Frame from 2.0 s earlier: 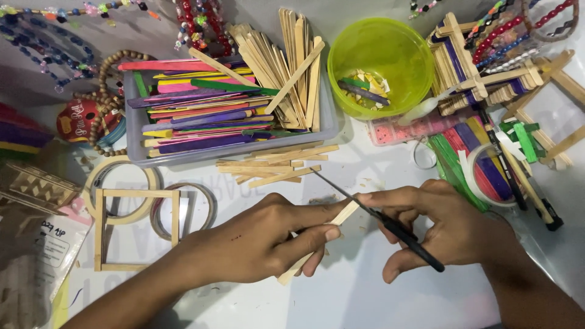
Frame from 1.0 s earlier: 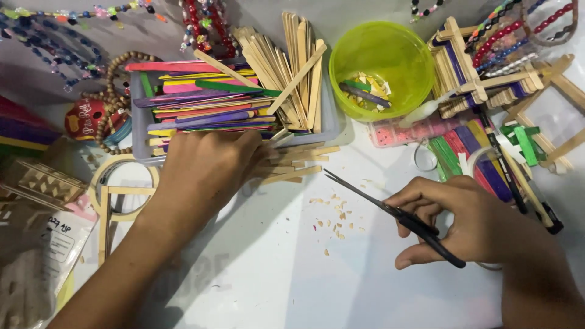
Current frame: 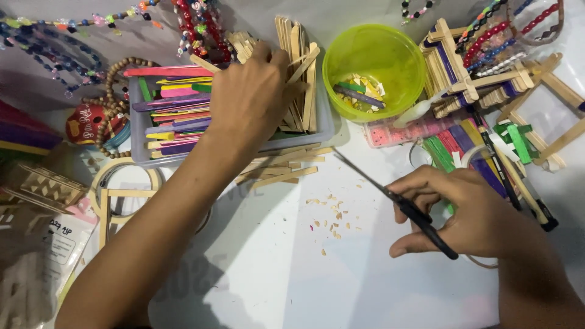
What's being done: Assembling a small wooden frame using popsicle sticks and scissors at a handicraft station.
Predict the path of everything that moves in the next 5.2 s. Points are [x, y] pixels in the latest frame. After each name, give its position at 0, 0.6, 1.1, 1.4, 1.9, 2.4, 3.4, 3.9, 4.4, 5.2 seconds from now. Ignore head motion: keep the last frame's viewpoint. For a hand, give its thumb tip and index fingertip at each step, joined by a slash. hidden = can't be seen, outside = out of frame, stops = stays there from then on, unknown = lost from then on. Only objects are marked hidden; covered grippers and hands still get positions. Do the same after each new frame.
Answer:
black-handled scissors: [399, 202] [408, 189] [395, 198] [392, 199] [392, 202] [390, 200] [383, 202] [385, 206] [381, 200] [398, 182]
trimmed wooden template stick: hidden [311, 191] [314, 201] [312, 201] [310, 206] [308, 204] [308, 207] [313, 215] [306, 213] [350, 215]
plain wooden popsicle stick: [298, 73] [340, 164] [346, 179] [344, 181] [344, 186] [341, 184] [341, 187] [347, 194] [343, 192] [361, 208]
left hand: [307, 83]/[274, 74] [324, 188]/[349, 142] [325, 201]/[355, 156] [328, 200]/[355, 160] [328, 204]/[356, 165] [324, 203]/[353, 164] [319, 208]/[353, 168] [323, 214]/[357, 175] [321, 210]/[353, 170] [350, 219]/[333, 242]
right hand: [397, 257]/[387, 192] [396, 257]/[395, 153] [389, 265]/[378, 164] [386, 267]/[377, 166] [388, 272]/[375, 174] [387, 271]/[374, 173] [378, 269]/[371, 171] [383, 278]/[376, 180] [376, 272]/[374, 176] [363, 217]/[373, 183]

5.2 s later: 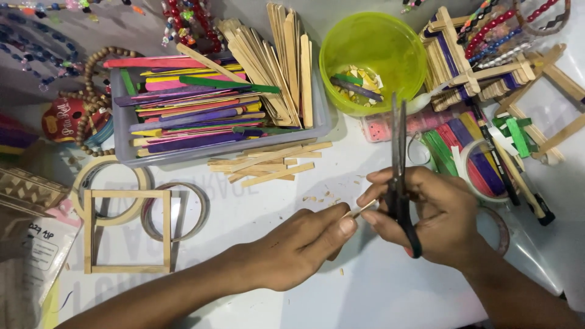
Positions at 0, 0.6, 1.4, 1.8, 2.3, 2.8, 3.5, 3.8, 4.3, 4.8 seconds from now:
black-handled scissors: [399, 181] [340, 223] [396, 170] [397, 188] [395, 195] [388, 215] [392, 228] [335, 276] [338, 261] [397, 208]
trimmed wooden template stick: [350, 216] [234, 151] [306, 163] [344, 199] [349, 205] [350, 208] [336, 173] [317, 192] [323, 202] [333, 217]
plain wooden popsicle stick: [361, 208] [243, 148] [308, 159] [348, 200] [351, 205] [351, 206] [336, 173] [317, 192] [323, 200] [336, 213]
left hand: [350, 220]/[333, 243] [218, 138]/[253, 167] [296, 167]/[324, 176] [336, 208]/[354, 218] [341, 211]/[357, 221] [343, 212]/[354, 226] [308, 172]/[333, 163] [314, 178]/[331, 193] [321, 195]/[331, 215] [338, 216]/[338, 237]
right hand: [363, 217]/[374, 182] [352, 283]/[350, 221] [363, 215]/[376, 167] [354, 211]/[373, 185] [351, 210]/[375, 186] [352, 214]/[375, 192] [373, 224]/[375, 214] [334, 257]/[330, 249] [348, 240]/[333, 235] [395, 282]/[389, 193]

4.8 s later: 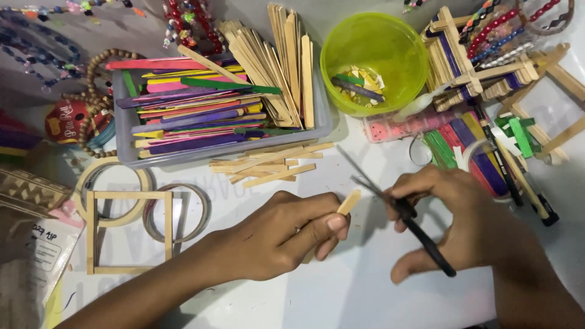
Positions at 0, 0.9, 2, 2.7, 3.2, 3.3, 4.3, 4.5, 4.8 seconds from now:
black-handled scissors: [399, 210] [391, 221] [402, 214] [413, 166] [396, 149] [402, 145] [409, 162] [395, 196] [386, 200]
trimmed wooden template stick: [335, 219] [341, 218] [345, 225] [301, 168] [273, 131] [290, 114] [285, 108] [283, 193] [290, 211]
plain wooden popsicle stick: [338, 216] [345, 213] [350, 221] [358, 189] [316, 163] stops
plain wooden popsicle stick: hidden hidden hidden hidden hidden hidden [320, 60] [332, 165] [334, 187]
left hand: [339, 218]/[340, 239] [338, 222]/[357, 233] [340, 231]/[365, 239] [310, 182]/[317, 178] [288, 130]/[276, 144] [296, 116]/[282, 122] [301, 115]/[294, 118] [296, 198]/[301, 186] [287, 222]/[342, 178]
right hand: [398, 284]/[391, 195] [410, 298]/[376, 213] [407, 285]/[388, 206] [377, 198]/[395, 163] [369, 173]/[393, 137] [373, 175]/[399, 136] [377, 202]/[394, 157] [378, 252]/[372, 184] [376, 266]/[365, 194]

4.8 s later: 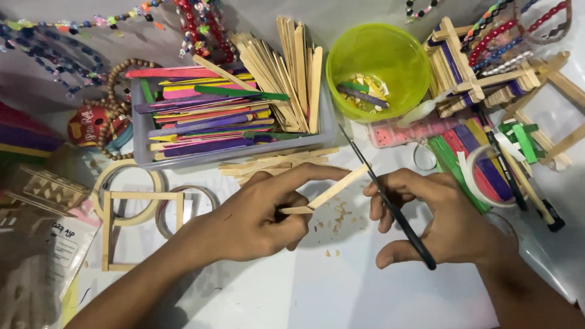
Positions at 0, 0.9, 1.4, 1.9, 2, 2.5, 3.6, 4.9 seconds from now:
black-handled scissors: [388, 201] [386, 210] [387, 209] [384, 208] [383, 207] [388, 203] [446, 169] [373, 195]
trimmed wooden template stick: [295, 210] [290, 215] [290, 217] [288, 219] [288, 219] [291, 223] [325, 204] [332, 254]
plain wooden popsicle stick: [338, 187] [337, 197] [337, 197] [335, 196] [334, 196] [339, 203] [378, 202] [350, 216]
left hand: [292, 221]/[346, 179] [288, 216]/[350, 177] [286, 218]/[351, 177] [288, 217]/[350, 176] [287, 217]/[350, 176] [289, 220]/[351, 183] [347, 198]/[355, 209] [344, 211]/[338, 253]
right hand: [379, 266]/[368, 196] [386, 281]/[367, 206] [389, 281]/[366, 207] [378, 276]/[364, 204] [378, 276]/[365, 204] [376, 269]/[372, 199] [396, 200]/[418, 169] [350, 233]/[354, 196]

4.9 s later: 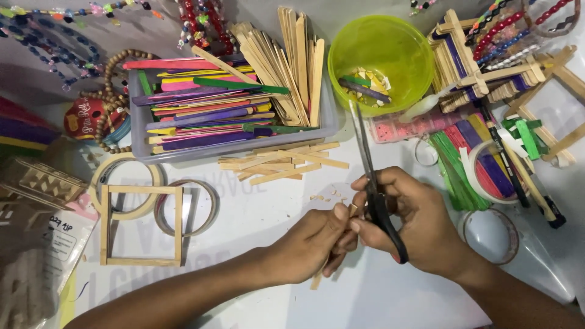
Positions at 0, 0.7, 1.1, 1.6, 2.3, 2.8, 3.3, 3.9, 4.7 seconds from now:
black-handled scissors: [375, 190] [380, 193] [386, 200] [378, 209] [391, 224] [353, 254] [358, 235] [352, 248] [406, 215]
trimmed wooden template stick: [333, 249] [351, 211] [352, 208] [353, 207] [336, 172] [325, 190] [318, 192] [331, 202] [345, 210]
plain wooden popsicle stick: [351, 211] [353, 210] [354, 207] [354, 206] [336, 172] [325, 188] [316, 189] [331, 200] [350, 204]
left hand: [345, 206]/[338, 248] [344, 203]/[336, 241] [342, 207]/[351, 230] [345, 210]/[348, 231] [310, 165]/[330, 154] [323, 188]/[334, 201] [322, 188]/[307, 207] [339, 206]/[332, 216] [341, 230]/[355, 181]
right hand: [351, 229]/[355, 192] [354, 223]/[364, 185] [351, 217]/[372, 184] [355, 215]/[372, 189] [372, 214]/[386, 205] [356, 251]/[348, 231] [333, 232]/[350, 206] [347, 254]/[349, 224] [415, 291]/[391, 213]

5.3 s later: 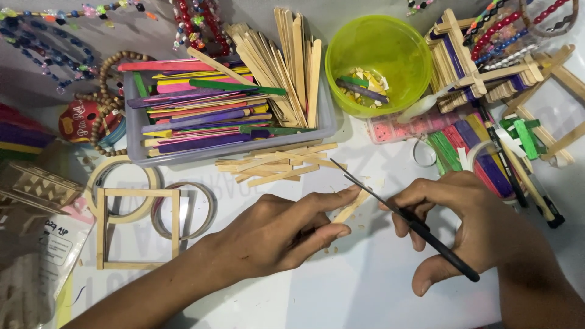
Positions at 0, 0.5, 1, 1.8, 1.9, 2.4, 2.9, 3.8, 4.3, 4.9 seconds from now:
black-handled scissors: [404, 218] [404, 216] [404, 216] [400, 212] [400, 212] [419, 182] [399, 182] [401, 179] [401, 176] [404, 172]
trimmed wooden template stick: [344, 215] [346, 215] [352, 210] [353, 210] [353, 211] [324, 192] [281, 154] [289, 71] [320, 60] [283, 78]
plain wooden popsicle stick: [349, 209] [352, 209] [359, 203] [360, 203] [361, 204] [328, 189] [275, 171] [278, 181] stops
left hand: [337, 234]/[349, 192] [338, 233]/[352, 191] [341, 233]/[356, 193] [339, 236]/[355, 195] [339, 239]/[355, 196] [321, 201]/[312, 192] [267, 162]/[255, 160] [294, 87]/[273, 83] [314, 72]/[298, 71] [306, 84]/[306, 76]
right hand: [418, 295]/[389, 222] [422, 289]/[395, 232] [424, 291]/[398, 234] [406, 284]/[388, 213] [408, 286]/[393, 217] [389, 222]/[395, 170] [383, 225]/[385, 175] [388, 221]/[394, 177] [389, 217]/[397, 177] [387, 215]/[395, 167]

